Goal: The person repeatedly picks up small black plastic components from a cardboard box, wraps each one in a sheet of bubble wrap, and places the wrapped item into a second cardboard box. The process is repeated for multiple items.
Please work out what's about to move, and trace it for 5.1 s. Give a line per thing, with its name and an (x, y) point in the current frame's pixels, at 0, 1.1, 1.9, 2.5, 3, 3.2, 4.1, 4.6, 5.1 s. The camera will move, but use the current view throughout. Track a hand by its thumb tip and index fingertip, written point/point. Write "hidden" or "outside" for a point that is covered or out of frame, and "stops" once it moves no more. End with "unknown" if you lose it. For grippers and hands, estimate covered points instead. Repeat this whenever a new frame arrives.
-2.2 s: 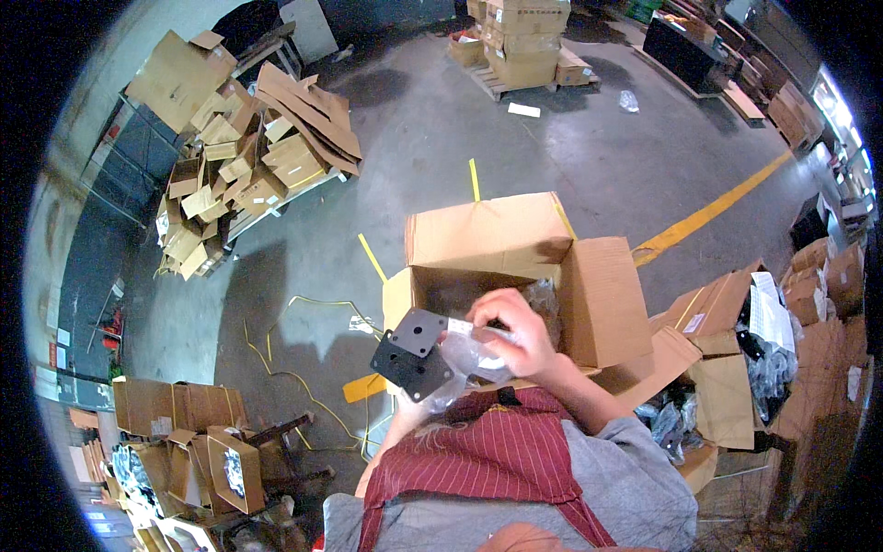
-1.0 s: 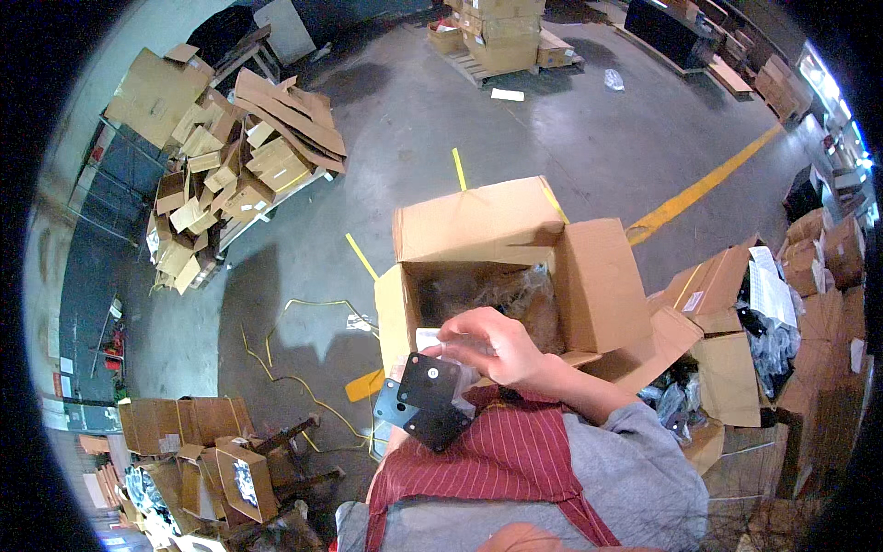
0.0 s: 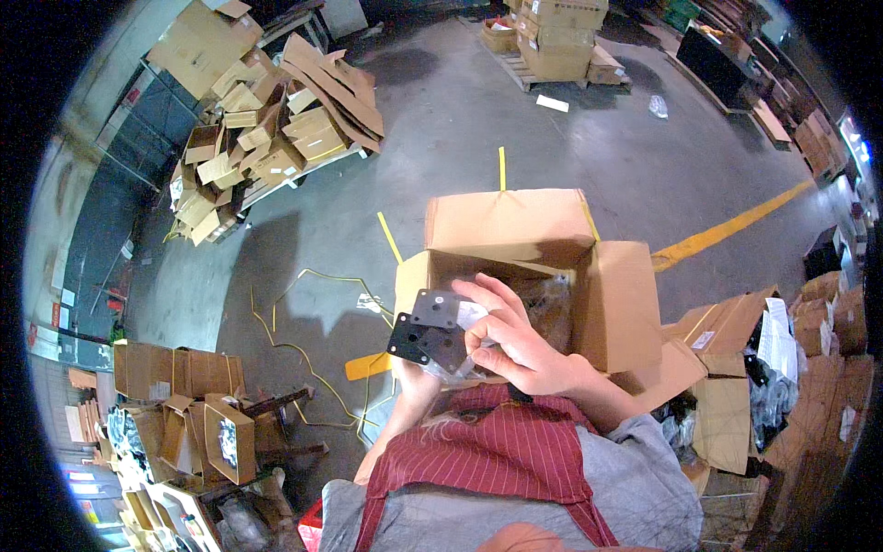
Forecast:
bunch of black furniture legs in plastic sleeves: (432, 333) (417, 363) (447, 355) (481, 394) (589, 402) (637, 419) hidden hidden hidden
white sticker sheet: (472, 320) (465, 347) (409, 325) (466, 350) (635, 489) (661, 526) (652, 494) (535, 424) (447, 381)
left hand: (452, 345)/(428, 321) (450, 362)/(445, 336) (465, 357)/(454, 331) (479, 398)/(482, 375) (590, 427)/(602, 413) (626, 449)/(639, 430) (632, 499)/(657, 469) (532, 422)/(539, 416) (436, 372)/(450, 355)
right hand: (476, 348)/(475, 344) (475, 341)/(472, 330) (444, 342)/(448, 335) (534, 374)/(544, 357) (641, 495)/(660, 473) (667, 536)/(682, 524) (632, 503)/(658, 481) (545, 429)/(554, 398) (468, 388)/(468, 369)

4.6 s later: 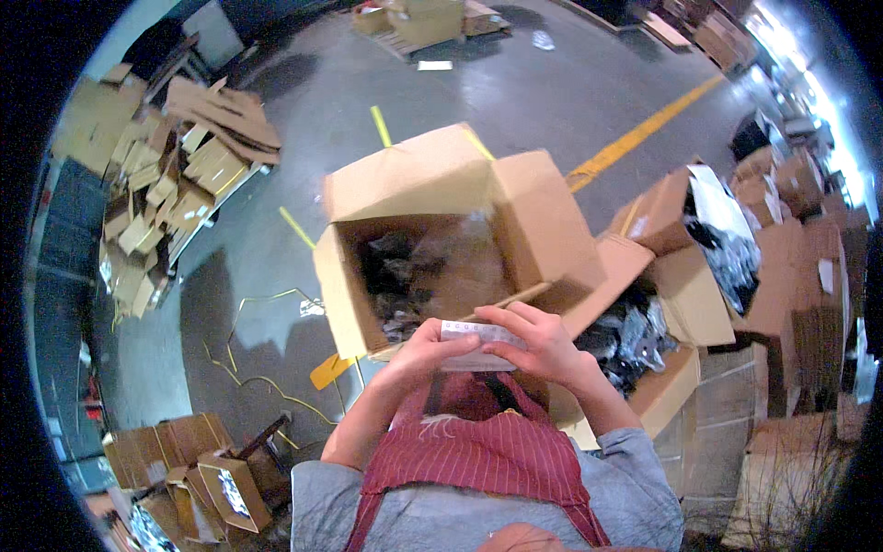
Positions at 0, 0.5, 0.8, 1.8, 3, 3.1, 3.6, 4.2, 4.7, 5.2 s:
white sticker sheet: (477, 342) (366, 328) (367, 329) (399, 297) (484, 255) stops
left hand: (474, 342)/(484, 337) (363, 326)/(373, 306) (366, 320)/(368, 310) (400, 268)/(409, 277) (437, 314)/(431, 312) (429, 318)/(422, 316) (412, 326)/(401, 328) (420, 347)/(414, 350) (419, 326)/(418, 333) (414, 356)/(409, 357)
right hand: (493, 348)/(489, 311) (401, 333)/(395, 313) (393, 319)/(391, 310) (423, 278)/(410, 265) (515, 267)/(507, 255) (514, 270)/(506, 260) (510, 276)/(503, 268) (505, 278)/(499, 270) (510, 265)/(504, 261) (513, 261)/(512, 252)

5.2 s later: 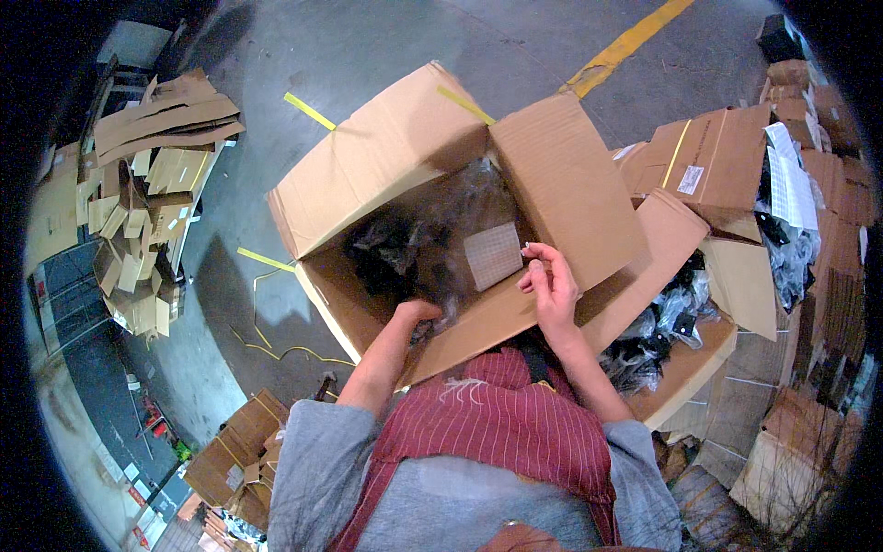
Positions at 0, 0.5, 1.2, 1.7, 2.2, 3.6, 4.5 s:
bunch of black furniture legs in plastic sleeves: (430, 322) (441, 320) (440, 309) (401, 318) (405, 370) (388, 372) (385, 367)
clear plastic sleeve: hidden hidden hidden (440, 367) (457, 403) (438, 400) (430, 395)
left hand: (437, 327)/(432, 323) (442, 326)/(437, 320) (449, 317)/(449, 283) (430, 356)/(414, 320) (427, 392)/(391, 360) (415, 384)/(366, 366) (411, 382)/(355, 369)
right hand: (536, 263)/(533, 246) (530, 268)/(536, 245) (535, 256)/(534, 235) (473, 327)/(472, 323) (415, 368)/(417, 359) (392, 407)/(353, 389) (380, 417)/(316, 412)

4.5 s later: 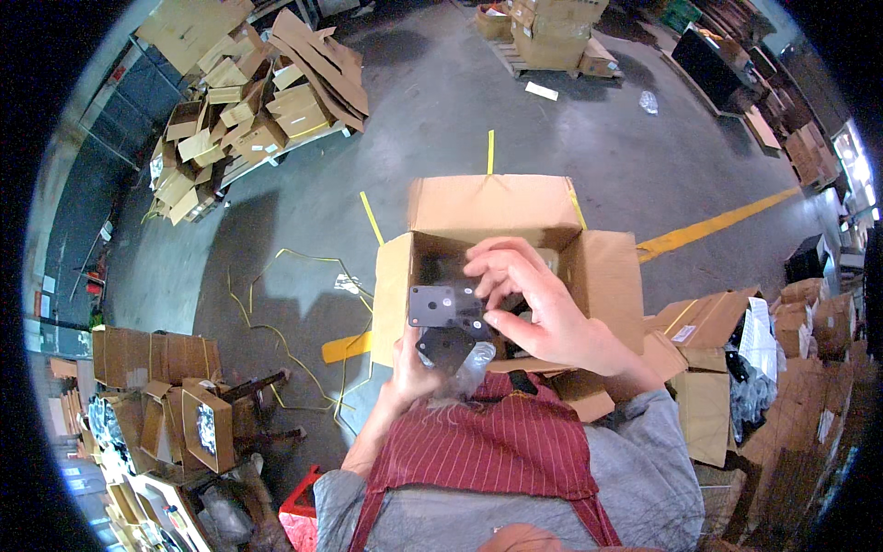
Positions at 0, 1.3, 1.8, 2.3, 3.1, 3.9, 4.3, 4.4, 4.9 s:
bunch of black furniture legs in plastic sleeves: (453, 328) (441, 331) (424, 339) (408, 306) (488, 333) (634, 471) (630, 464) (630, 464) hidden
clear plastic sleeve: (473, 368) (464, 378) (461, 380) (449, 353) (571, 474) (607, 506) (629, 502) (631, 500) (528, 430)
left hand: (457, 357)/(436, 312) (457, 360)/(440, 321) (450, 372)/(446, 347) (441, 351)/(424, 315) (485, 388)/(512, 346) (619, 489)/(651, 467) (622, 459)/(650, 434) (623, 461)/(634, 442) (521, 430)/(521, 423)
right hand: (491, 318)/(473, 273) (459, 351)/(457, 272) (472, 277)/(476, 236) (450, 357)/(460, 320) (603, 467)/(592, 459) (617, 489)/(634, 471) (633, 500)/(654, 490) (635, 503)/(658, 490) (542, 442)/(542, 439)

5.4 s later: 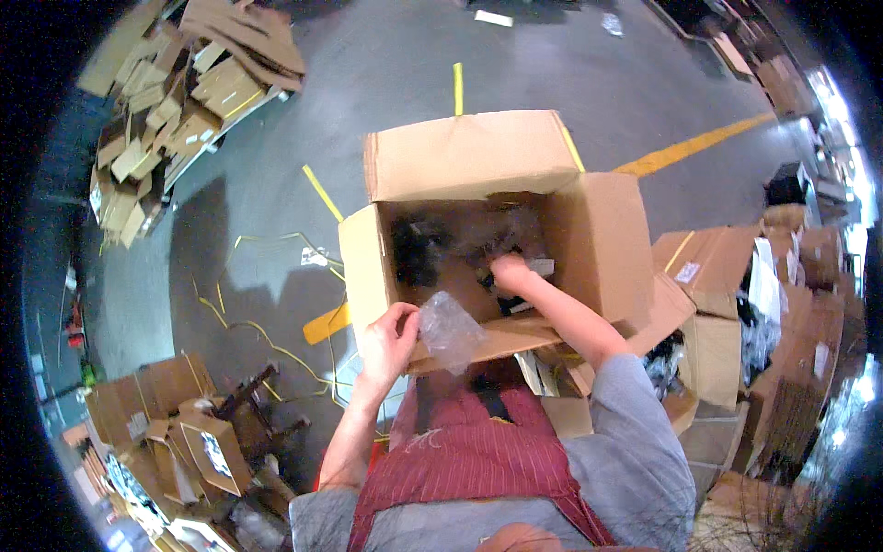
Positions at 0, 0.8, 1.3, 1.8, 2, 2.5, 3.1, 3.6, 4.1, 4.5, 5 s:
clear plastic sleeve: (450, 330) (464, 286) (465, 321) (434, 337) (434, 335) (441, 337) hidden hidden hidden hidden hidden
black furniture leg with square plate: (494, 276) (512, 253) (490, 314) (436, 344) (436, 340) (441, 340) hidden hidden hidden hidden hidden
black furniture leg in plastic sleeve: hidden hidden hidden hidden (488, 250) (507, 265) (441, 324) (410, 335) (436, 310) (468, 314) (443, 317)
pair of black furniture legs in plastic sleeves: hidden hidden hidden hidden hidden hidden hidden (480, 234) (506, 270) (527, 279) (505, 280)
left hand: (419, 316)/(417, 312) (475, 307)/(462, 310) (453, 333)/(459, 325) (435, 329)/(442, 320) (437, 323)/(446, 314) (451, 332)/(447, 321) (463, 330)/(453, 316) (430, 324)/(420, 320) (445, 289)/(443, 279) (482, 309)/(484, 299) (458, 311)/(466, 317)
right hand: (500, 275)/(497, 273) (520, 241)/(514, 227) (485, 332)/(477, 311) (482, 279)/(468, 268) (490, 261)/(493, 250) (511, 252)/(508, 250) (471, 331)/(442, 298) (468, 254)/(466, 244) (522, 271)/(520, 273) (520, 309)/(509, 292) (502, 297)/(497, 275)

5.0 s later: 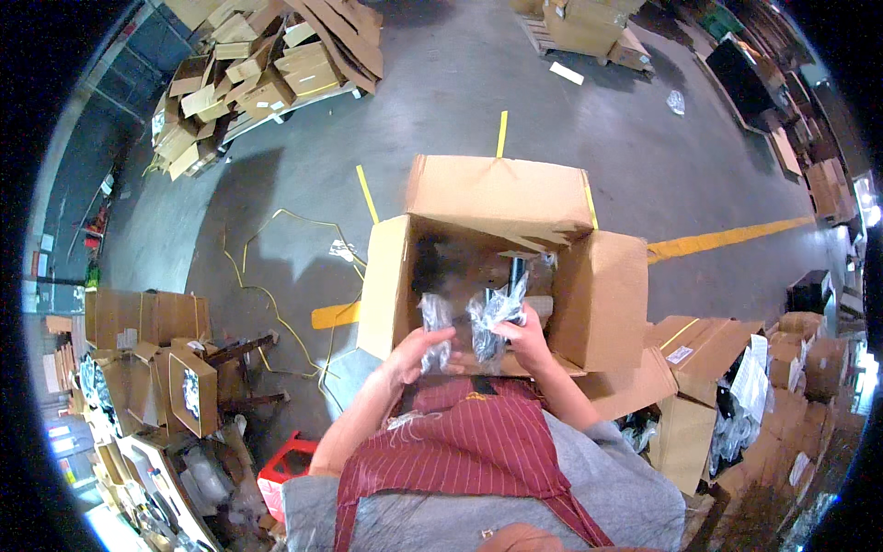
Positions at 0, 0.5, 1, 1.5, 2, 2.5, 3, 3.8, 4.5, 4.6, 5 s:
white sticker sheet: (539, 308) (539, 308) (539, 308) (539, 308) (539, 308) (539, 308) (531, 311) (522, 314) (479, 325) (475, 323) (468, 321)
pair of black furniture legs in plastic sleeves: (498, 312) (471, 346) (475, 304) (446, 307) (385, 333) (378, 346) (417, 334) (413, 334) (421, 343) (414, 341) (408, 329)
black furniture leg in plastic sleeve: hidden hidden hidden hidden hidden (464, 264) (513, 286) (414, 351) (426, 324) (417, 318) (407, 296)
left hand: (450, 329)/(457, 337) (432, 336)/(461, 355) (444, 327)/(441, 308) (429, 332)/(415, 309) (409, 338)/(392, 321) (407, 348)/(390, 333) (442, 353)/(438, 313) (442, 356)/(439, 324) (449, 346)/(438, 308) (448, 342)/(436, 305) (442, 346)/(430, 310)
right hand: (492, 326)/(493, 306) (470, 352)/(463, 332) (466, 317)/(465, 298) (442, 341)/(442, 311) (453, 312)/(448, 310) (454, 256)/(465, 249) (524, 299)/(514, 292) (532, 306)/(531, 293) (498, 319)/(487, 306) (496, 321)/(486, 309) (498, 314)/(494, 304)

